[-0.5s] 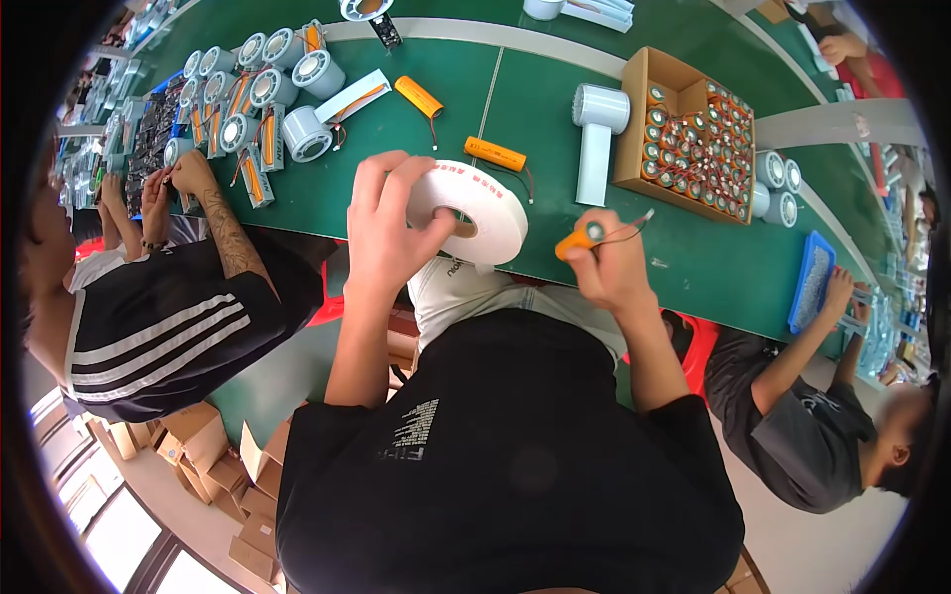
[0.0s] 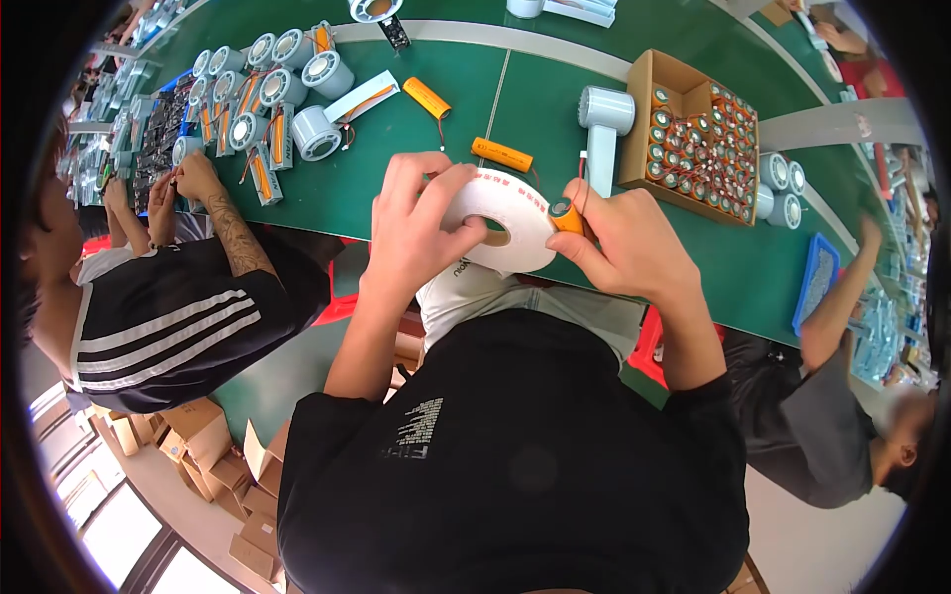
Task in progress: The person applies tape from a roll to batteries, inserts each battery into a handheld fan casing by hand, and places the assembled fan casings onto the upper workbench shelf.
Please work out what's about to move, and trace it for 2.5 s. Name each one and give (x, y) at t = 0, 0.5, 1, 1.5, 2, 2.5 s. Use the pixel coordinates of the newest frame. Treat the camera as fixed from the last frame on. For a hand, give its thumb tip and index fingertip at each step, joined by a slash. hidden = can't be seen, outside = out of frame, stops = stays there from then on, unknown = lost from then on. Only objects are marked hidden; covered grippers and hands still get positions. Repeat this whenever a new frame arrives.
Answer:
white tape roll: (496, 221) (488, 230) (529, 259) (431, 211) stops
orange battery with wire: (569, 220) (600, 234) (649, 226) (729, 236) (666, 221) (785, 435)
pair of light blue fan casings: (562, 9) (562, 9) (562, 9) (562, 9) outside (740, 290)
left hand: (462, 213)/(471, 170) (468, 232)/(458, 196) (475, 278)/(461, 240) (412, 154)/(411, 121) outside (731, 291)/(746, 286)
right hand: (556, 241)/(572, 210) (571, 250)/(586, 227) (673, 233)/(659, 214) (754, 258)/(735, 225) (664, 222)/(673, 220) (786, 468)/(792, 426)

